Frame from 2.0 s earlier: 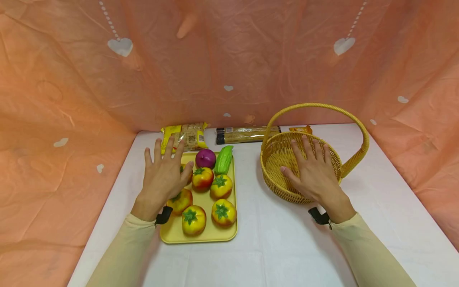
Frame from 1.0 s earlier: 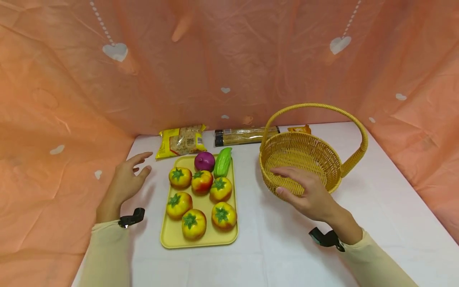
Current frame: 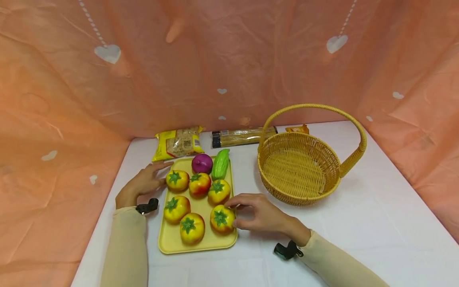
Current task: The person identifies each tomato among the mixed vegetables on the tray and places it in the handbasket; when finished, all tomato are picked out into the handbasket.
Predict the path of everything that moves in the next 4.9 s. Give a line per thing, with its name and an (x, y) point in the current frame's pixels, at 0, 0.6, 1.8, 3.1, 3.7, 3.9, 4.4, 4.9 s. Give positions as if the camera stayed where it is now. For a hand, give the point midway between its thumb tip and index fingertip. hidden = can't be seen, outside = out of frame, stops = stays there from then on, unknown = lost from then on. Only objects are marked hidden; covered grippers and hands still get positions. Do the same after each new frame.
yellow-red tomato: (222, 219) (219, 223) (219, 219) (274, 167) (273, 171) (272, 171) (274, 174) (274, 174)
right hand: (226, 217) (216, 224) (217, 221) (273, 167) (270, 171) (271, 171) (273, 168) (258, 173)

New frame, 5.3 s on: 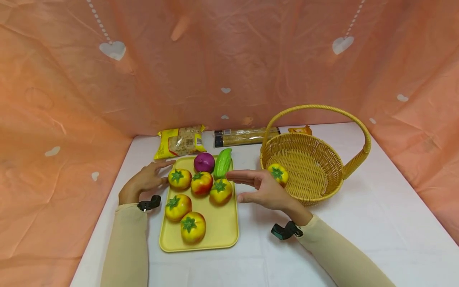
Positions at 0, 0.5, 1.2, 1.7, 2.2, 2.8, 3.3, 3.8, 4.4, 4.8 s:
yellow-red tomato: (221, 191) (221, 191) (220, 200) (221, 204) (258, 197) (301, 180) (296, 183) (286, 181) stops
right hand: (227, 185) (217, 187) (217, 198) (219, 201) (258, 193) (305, 177) (295, 180) (284, 180) (282, 177) (285, 171)

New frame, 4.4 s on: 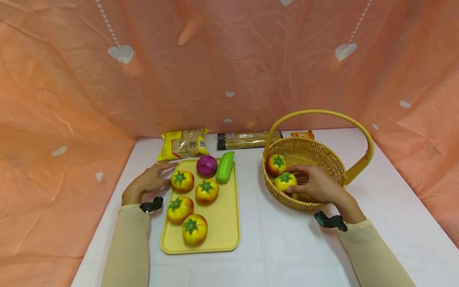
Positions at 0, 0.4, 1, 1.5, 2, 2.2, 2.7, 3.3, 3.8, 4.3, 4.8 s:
yellow-red tomato: (207, 191) (207, 191) (207, 191) (207, 191) (206, 193) (205, 193) (204, 195) (228, 199) (287, 188) (306, 188) (291, 186)
right hand: (284, 181) (287, 174) (250, 184) (214, 184) (205, 185) (205, 187) (203, 194) (229, 196) (289, 186) (307, 184) (291, 183)

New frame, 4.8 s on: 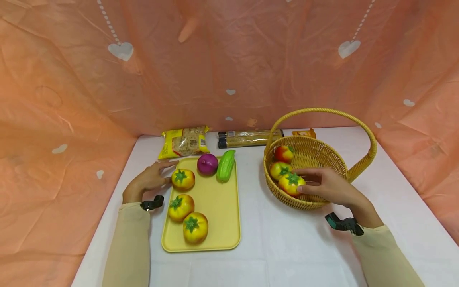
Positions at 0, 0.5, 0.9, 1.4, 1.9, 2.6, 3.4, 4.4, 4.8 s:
yellow-red tomato: (196, 228) (196, 228) (196, 228) (196, 228) (196, 228) (195, 228) (196, 231) (273, 192) (303, 171)
right hand: (292, 183) (286, 182) (292, 175) (276, 184) (230, 204) (195, 220) (195, 228) (275, 189) (306, 169)

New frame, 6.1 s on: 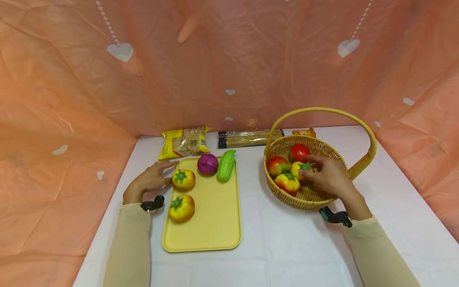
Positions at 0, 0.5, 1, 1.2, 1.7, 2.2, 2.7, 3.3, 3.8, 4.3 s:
yellow-red tomato: (181, 208) (181, 208) (181, 208) (181, 208) (181, 208) (181, 210) (191, 211) (239, 204) (293, 186) (306, 187)
right hand: (299, 165) (292, 161) (242, 182) (216, 190) (182, 199) (179, 204) (191, 207) (240, 198) (297, 181) (306, 184)

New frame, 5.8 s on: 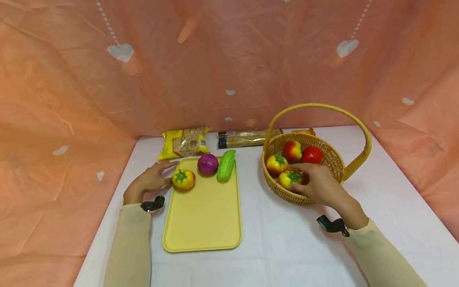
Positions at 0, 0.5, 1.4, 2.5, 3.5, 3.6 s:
yellow-red tomato: (184, 180) (184, 180) (184, 180) (181, 184) (248, 173) (263, 167)
right hand: (285, 178) (270, 172) (196, 172) (178, 183) (247, 171) (262, 166)

